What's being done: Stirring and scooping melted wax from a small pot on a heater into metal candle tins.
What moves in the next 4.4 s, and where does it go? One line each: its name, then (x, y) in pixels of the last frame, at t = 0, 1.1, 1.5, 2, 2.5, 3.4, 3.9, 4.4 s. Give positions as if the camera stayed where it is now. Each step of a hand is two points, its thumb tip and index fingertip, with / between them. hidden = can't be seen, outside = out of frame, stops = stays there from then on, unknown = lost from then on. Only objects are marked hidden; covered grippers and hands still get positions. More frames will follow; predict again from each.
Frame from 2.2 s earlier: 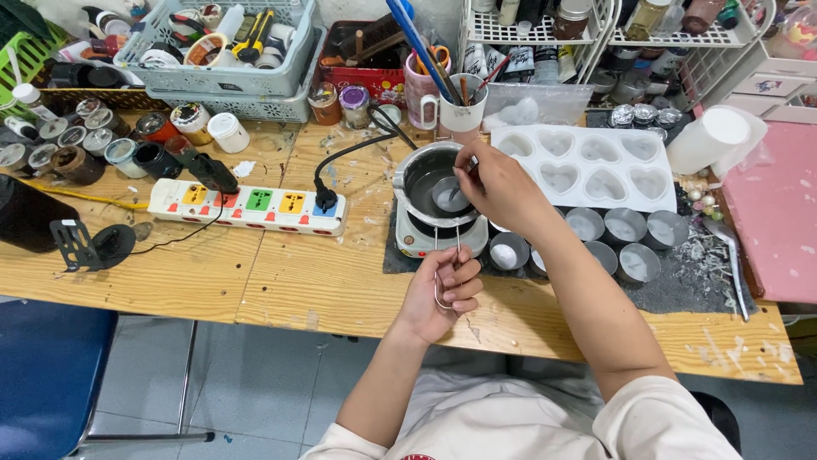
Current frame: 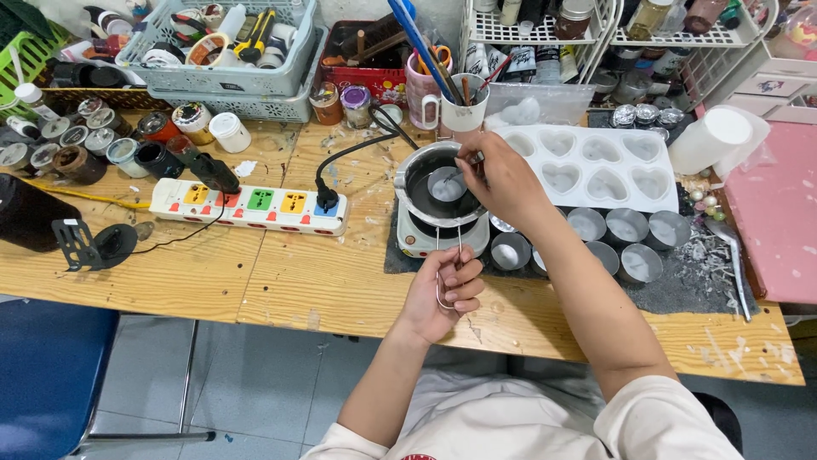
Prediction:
right hand: (461, 165)/(467, 151) (467, 166)/(473, 150) (473, 161)/(480, 148) (467, 161)/(477, 145) (459, 172)/(465, 161) (455, 178)/(462, 170) (458, 174)/(463, 163) (469, 165)/(474, 151)

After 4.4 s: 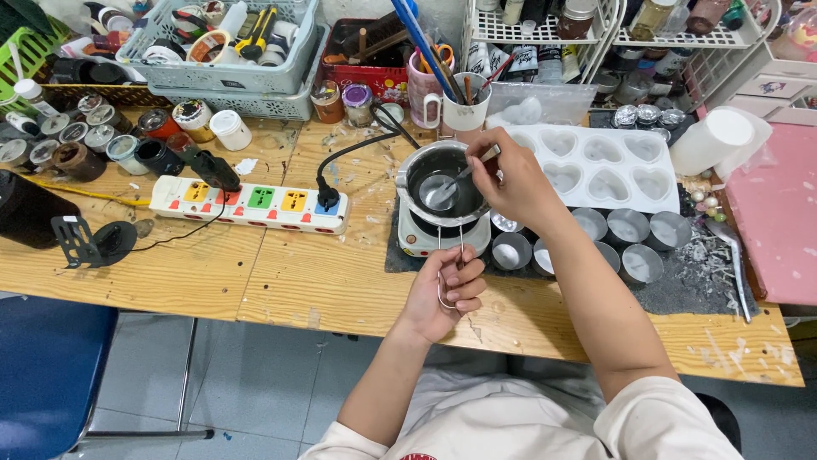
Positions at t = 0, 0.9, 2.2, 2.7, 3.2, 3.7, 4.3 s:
small round metal candle tin: (438, 193) (438, 192) (439, 184) (444, 185) (459, 188) (454, 192) (452, 188)
metal tweezers: (468, 170) (469, 174) (466, 165) (455, 173) (472, 167) (498, 158) (462, 178)
right hand: (471, 165)/(476, 151) (465, 172)/(469, 158) (458, 168)/(462, 153) (450, 174)/(453, 162) (469, 160)/(471, 146) (486, 163)/(487, 148) (459, 177)/(461, 164)

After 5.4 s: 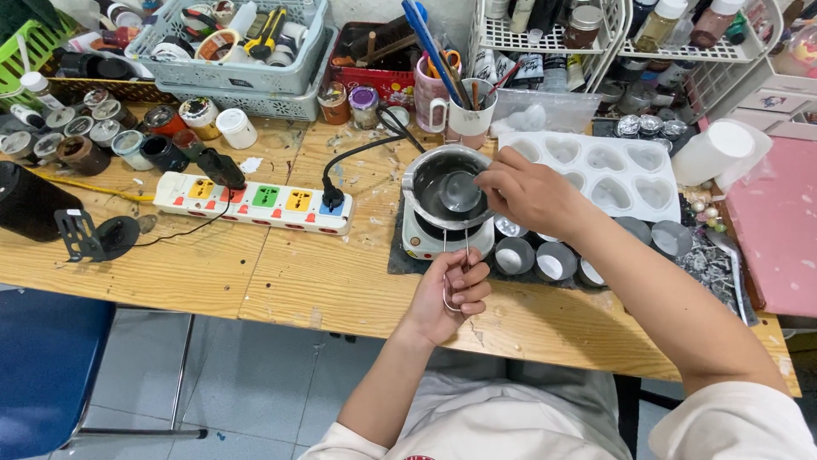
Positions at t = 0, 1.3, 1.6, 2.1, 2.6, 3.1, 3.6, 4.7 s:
small round metal candle tin: (460, 192) (453, 201) (453, 201) (454, 204) (455, 201) (454, 200) (445, 203) (456, 179)
metal tweezers: (479, 187) (485, 167) (477, 169) (481, 172) (495, 156) (478, 179) (470, 174) (469, 187)
left hand: (463, 253)/(467, 266) (462, 251)/(466, 265) (463, 253)/(467, 266) (464, 252)/(467, 266) (462, 252)/(465, 266) (463, 253)/(468, 266) (442, 246)/(458, 251) (426, 251)/(437, 254)
right hand: (489, 193)/(482, 178) (476, 176)/(477, 159) (467, 174)/(468, 157) (476, 168)/(480, 150) (485, 158)/(491, 142) (468, 183)/(477, 175) (464, 175)/(470, 170) (491, 206)/(473, 198)

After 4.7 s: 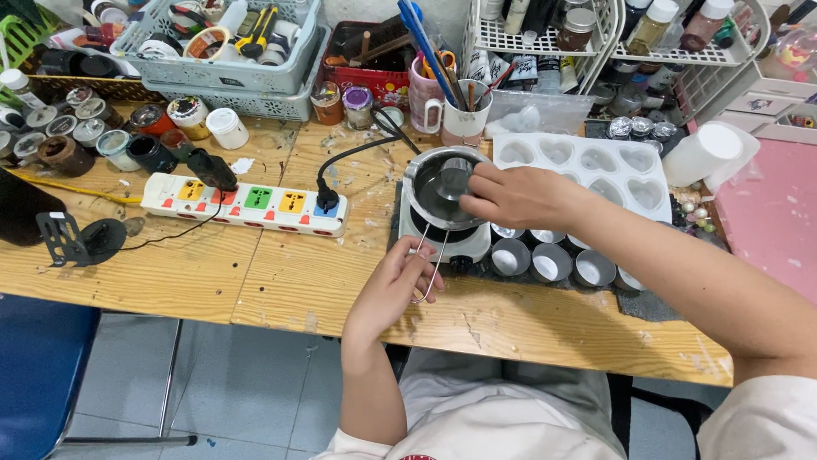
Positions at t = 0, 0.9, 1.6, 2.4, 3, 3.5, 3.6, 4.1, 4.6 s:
small round metal candle tin: (456, 179) (463, 167) (480, 161) (602, 185) (677, 272) (670, 277) stops
small round metal candle tin: hidden hidden (621, 236) (621, 236) (621, 236) (621, 236) (621, 236) (621, 236) (634, 212)
metal tweezers: (468, 187) (479, 177) (525, 146) (684, 183) (753, 279) (754, 264) (716, 256) (695, 242) (711, 226)
left hand: (425, 251)/(435, 254) (424, 252)/(437, 251) (425, 249)/(446, 260) (443, 247)/(467, 258) (443, 246)/(464, 262) (444, 247)/(468, 263) (442, 246)/(467, 262) (441, 245)/(466, 262) (438, 247)/(461, 264)
right hand: (490, 206)/(473, 197) (507, 202)/(491, 200) (519, 157)/(525, 140) (681, 175)/(695, 170) (742, 275)/(756, 272) (736, 261)/(744, 258) (716, 255)/(722, 251) (691, 237)/(706, 234) (706, 219)/(725, 212)

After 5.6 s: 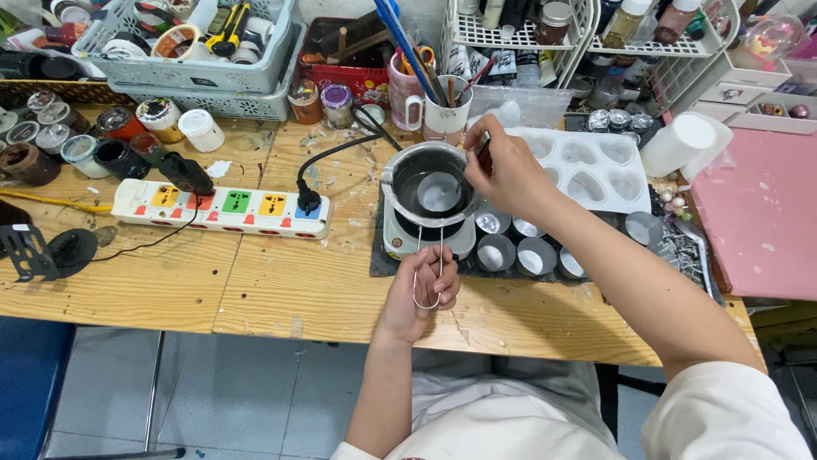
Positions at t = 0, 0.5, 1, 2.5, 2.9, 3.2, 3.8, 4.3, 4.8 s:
metal tweezers: (475, 156) (494, 151) (675, 190) (721, 256) (734, 286) stops
long metal spoon: (703, 253) (703, 253) (703, 253) (703, 253) (752, 240) (763, 237) (762, 219) (777, 216) (813, 208)
small metal melting pot with wire handle: (431, 184) (432, 185) (436, 184) (441, 185) (441, 186) (440, 186) (445, 180) stops
left hand: (423, 249)/(446, 261) (423, 249)/(445, 262) (410, 246)/(440, 259) (415, 248)/(444, 260) (417, 249)/(444, 262) (418, 250)/(445, 263) (413, 256)/(447, 262) (399, 260)/(446, 266) (605, 333)/(601, 317)
right hand: (467, 157)/(474, 141) (488, 152)/(495, 136) (648, 207)/(653, 195) (691, 267)/(705, 269) (716, 244)/(727, 248) (712, 232)/(714, 225) (705, 217)/(709, 208) (705, 213)/(708, 206) (716, 209)/(726, 203)

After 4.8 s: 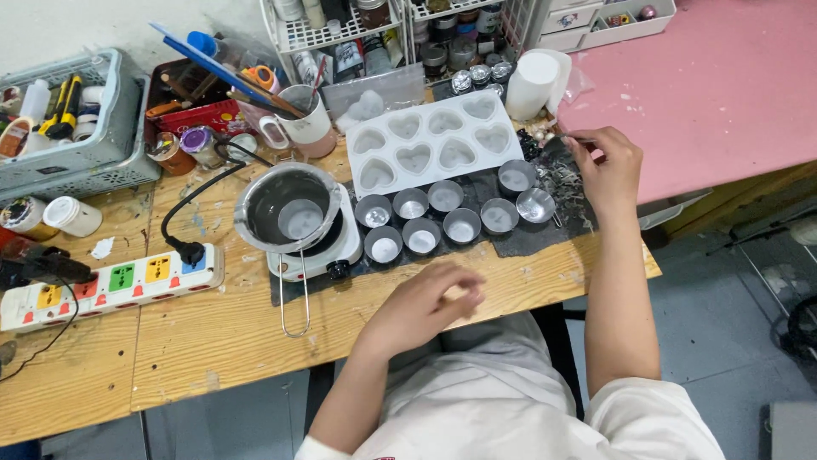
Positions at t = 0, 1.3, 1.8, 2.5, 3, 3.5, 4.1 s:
small round metal candle tin: (300, 218) (300, 218) (300, 218) (300, 218) (300, 218) (300, 218) (255, 212)
long metal spoon: (571, 138) (556, 122) (460, 150) (609, 172) (619, 170) (443, 167) (287, 207)
small metal melting pot with wire handle: (288, 207) (288, 207) (288, 207) (288, 207) (288, 207) (288, 207) (272, 210)
small green bead: hidden (471, 129) (368, 175) (495, 167) hidden hidden hidden
left hand: (478, 300)/(480, 283) (537, 263)/(524, 236) (363, 240)/(330, 201) (505, 174)/(500, 162) (532, 163)/(531, 155) (407, 286)/(404, 271) (285, 288)/(308, 277)
right hand: (568, 142)/(573, 134) (604, 109)/(591, 117) (505, 132)/(493, 139) (654, 172)/(641, 180) (656, 177)/(648, 179) (484, 170)/(473, 167) (294, 217)/(280, 208)

